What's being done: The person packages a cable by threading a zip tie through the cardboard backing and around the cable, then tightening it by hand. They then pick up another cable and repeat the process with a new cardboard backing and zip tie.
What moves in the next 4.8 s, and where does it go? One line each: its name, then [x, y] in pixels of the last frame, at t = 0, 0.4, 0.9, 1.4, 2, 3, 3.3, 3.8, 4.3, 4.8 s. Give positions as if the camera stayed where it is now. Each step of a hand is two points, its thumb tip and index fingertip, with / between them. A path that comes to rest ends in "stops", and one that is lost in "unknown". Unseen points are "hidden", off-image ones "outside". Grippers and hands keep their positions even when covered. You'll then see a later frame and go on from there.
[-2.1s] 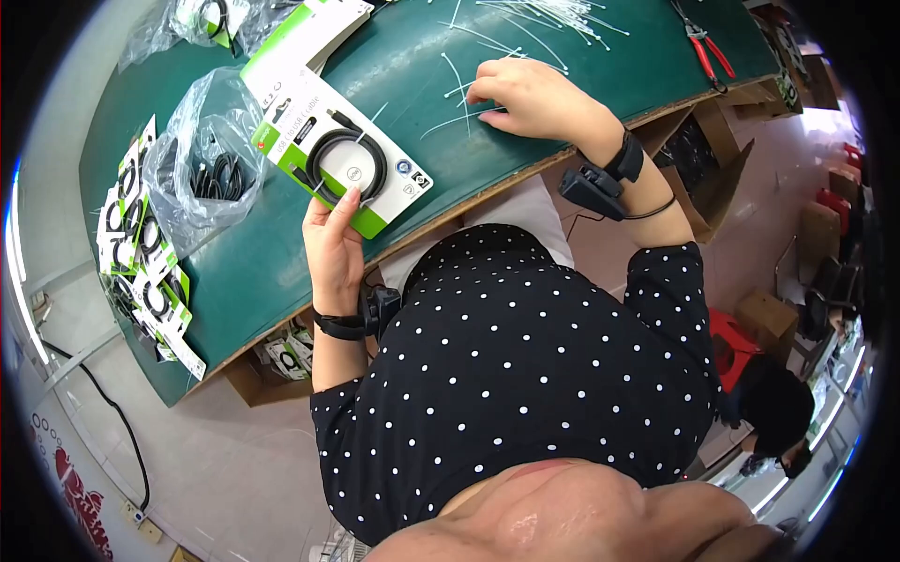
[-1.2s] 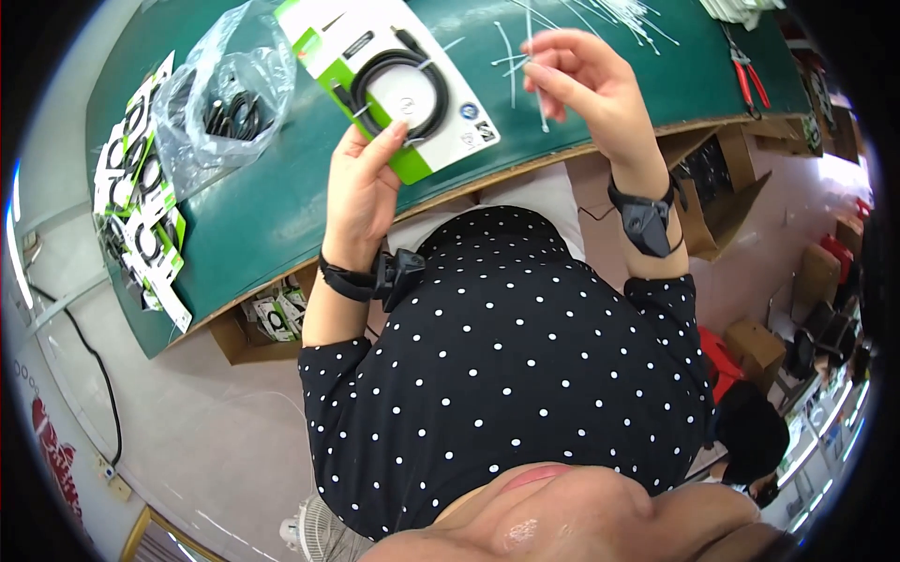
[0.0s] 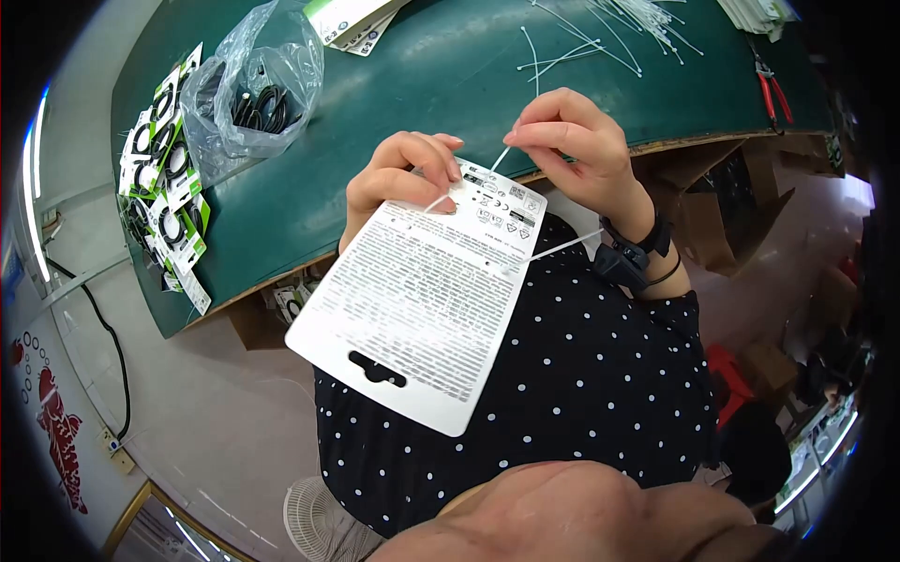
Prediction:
green and white backing card with coiled cable: [422, 288] [444, 292] [447, 291] [435, 91] [467, 89] [463, 70] [457, 72] [542, 123] [410, 50] [543, 178]
white zip tie: [509, 146] [509, 156] [508, 161] [517, 170] [525, 178] [517, 166] [510, 166] [497, 153] [482, 138] hidden
left hand: [452, 246]/[444, 208] [465, 241]/[457, 223] [463, 244]/[458, 220] [432, 145]/[441, 119] [445, 111]/[465, 105] [446, 88]/[465, 83] [451, 100]/[460, 89] [460, 130]/[463, 110] [443, 121]/[426, 96] [464, 152]/[470, 134]
right hand: [528, 142]/[516, 138] [529, 152]/[516, 149] [530, 157]/[516, 153] [512, 167]/[504, 158] [508, 144]/[502, 138] [506, 142]/[499, 138] [508, 149]/[499, 137] [504, 120]/[496, 111] [512, 170]/[514, 171] [533, 186]/[509, 160]

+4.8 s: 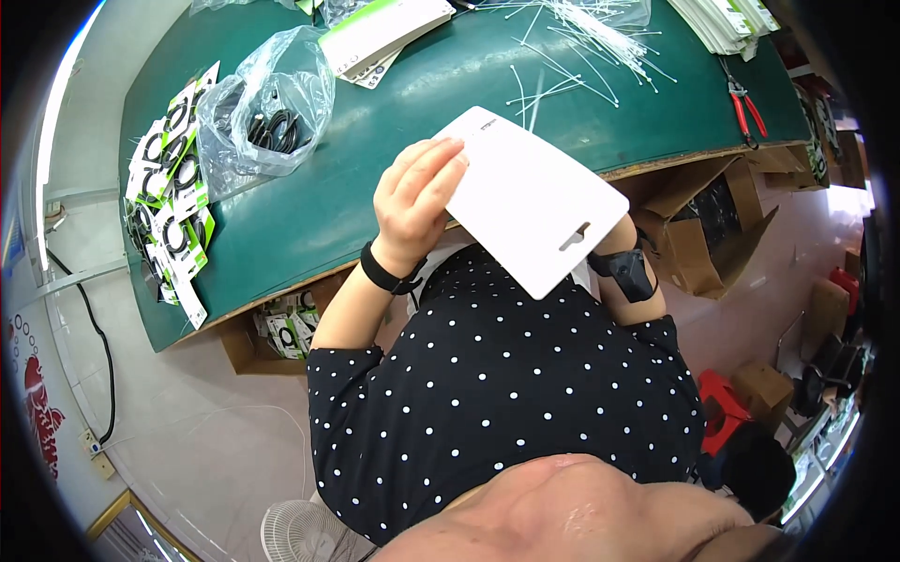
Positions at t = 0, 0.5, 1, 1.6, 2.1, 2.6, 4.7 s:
green and white backing card with coiled cable: [527, 197] [523, 223] [514, 242] [514, 255] [511, 252] [411, 97] hidden
left hand: [457, 174]/[462, 157] [469, 198]/[467, 181] [462, 213]/[460, 200] [463, 225]/[463, 221] [460, 228]/[455, 221] [438, 164]/[427, 143] unknown
right hand: [519, 204]/[498, 183] [513, 221]/[494, 202] [508, 241]/[494, 213] [518, 256]/[510, 232] [515, 256]/[503, 229] [504, 180]/[492, 170] [492, 139]/[492, 130]

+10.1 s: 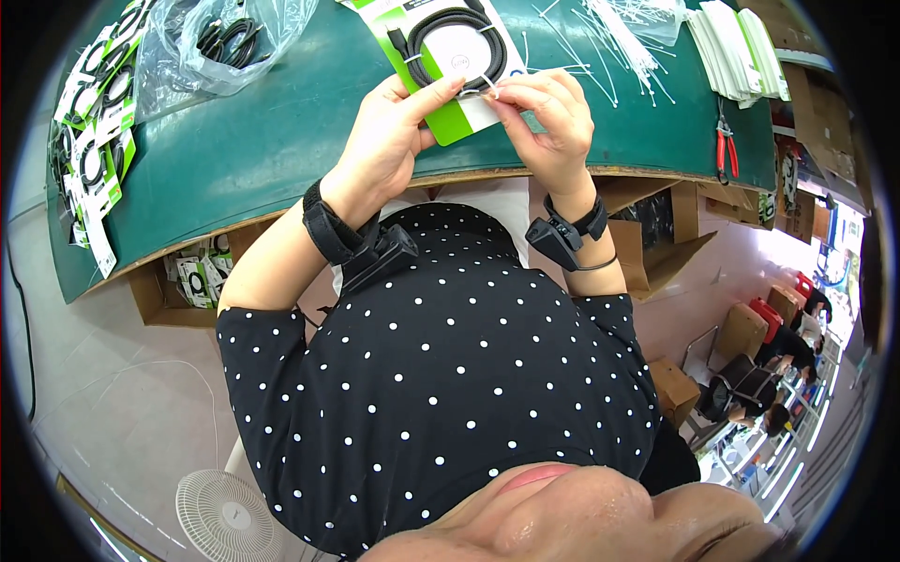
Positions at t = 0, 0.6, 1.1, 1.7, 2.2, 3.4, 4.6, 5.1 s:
green and white backing card with coiled cable: [444, 51] [448, 41] [439, 37] [437, 31] [436, 41] [453, 63] [60, 130] [60, 130]
white zip tie: [481, 87] [479, 82] [470, 81] [452, 83] [434, 95] [454, 124] hidden hidden
left hand: [456, 80]/[460, 73] [455, 73]/[459, 67] [451, 71]/[451, 66] [438, 73]/[443, 63] [416, 76]/[438, 66] [440, 112]/[439, 96] [70, 150]/[76, 148] [249, 40]/[246, 23]
right hand: [498, 97]/[503, 91] [491, 92]/[496, 84] [485, 94]/[489, 87] [508, 90]/[519, 70] [490, 108]/[496, 94] [515, 106]/[508, 91] [428, 104]/[427, 102] [456, 127]/[456, 124]

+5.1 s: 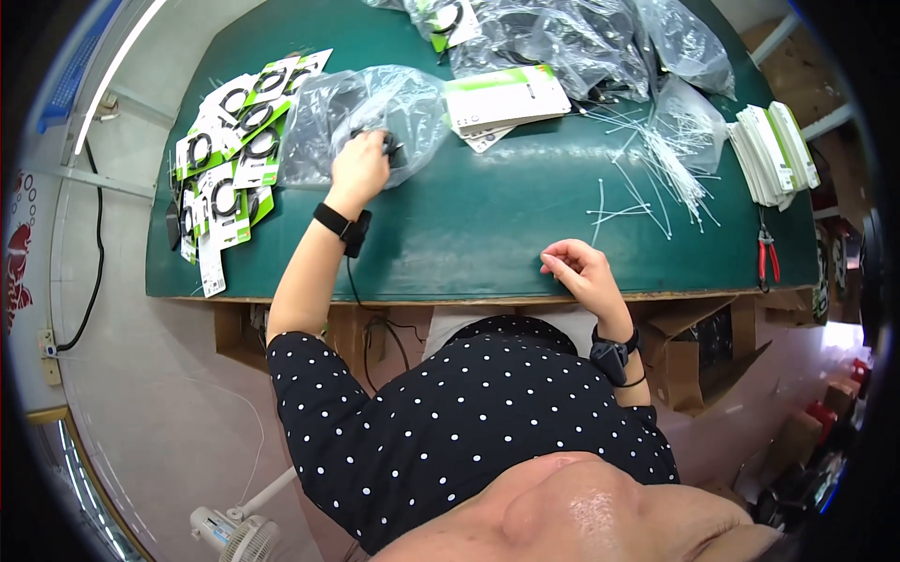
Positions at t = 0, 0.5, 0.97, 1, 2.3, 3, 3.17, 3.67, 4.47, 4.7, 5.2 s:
coiled black USB cable: hidden hidden [402, 144] [401, 145] [401, 133] [450, 123] [501, 130] [563, 216] [607, 231] [602, 230] [560, 219]
coiled black USB cable: hidden hidden [413, 161] [413, 161] [436, 158] [455, 207] [455, 207] [455, 207] [454, 183] [417, 137] [417, 137]
left hand: [391, 153]/[389, 136] [382, 168]/[375, 157] [377, 140]/[385, 135] [377, 138]/[385, 132] [364, 118]/[377, 123] [393, 118]/[408, 101] [444, 157]/[450, 133] [506, 233]/[502, 199] [459, 208]/[436, 196] [429, 164]/[413, 151] [557, 246]/[553, 216]
right hand: [547, 260]/[547, 257] [582, 261]/[579, 259] [584, 259]/[582, 257] [584, 259]/[581, 258] [507, 193]/[507, 184] [487, 139]/[477, 129] [532, 148]/[521, 138] [592, 211]/[583, 233] [633, 228]/[625, 249] [633, 230]/[624, 251] [552, 250]/[563, 242]

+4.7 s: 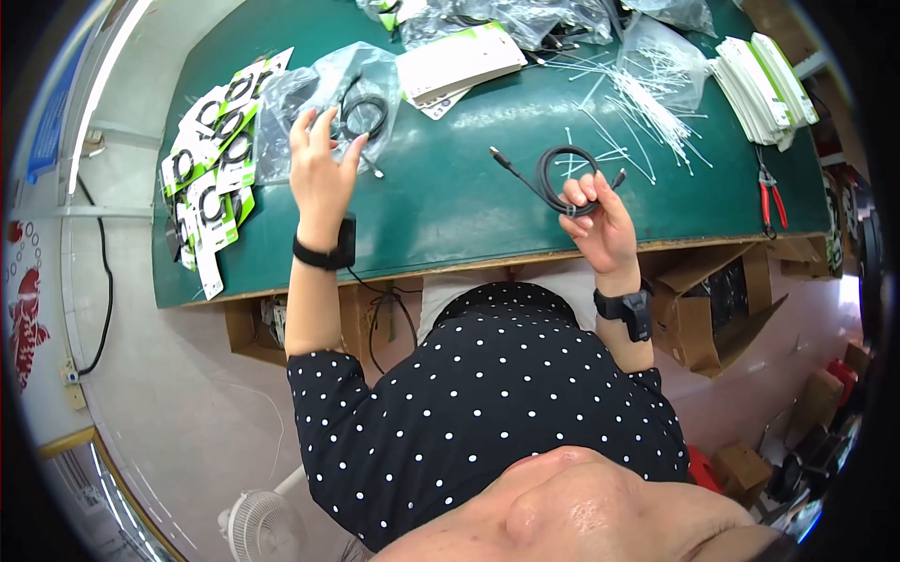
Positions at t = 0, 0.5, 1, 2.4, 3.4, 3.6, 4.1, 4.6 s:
coiled black USB cable: [568, 178] [519, 173] [482, 175] [508, 215] [499, 202] [499, 202] [506, 223] [506, 238]
left hand: [377, 138]/[360, 129] [519, 201]/[514, 171] [451, 160]/[481, 157] [480, 189]/[500, 179] [459, 157]/[505, 154] [455, 152]/[511, 162] [474, 157]/[531, 178] [448, 172]/[512, 199]
right hand: [604, 175]/[596, 199] [515, 206]/[526, 196] [518, 205]/[527, 191] [531, 196]/[527, 207] [537, 172]/[519, 198] [537, 180]/[517, 208] [544, 204]/[527, 233] [548, 218]/[532, 248]

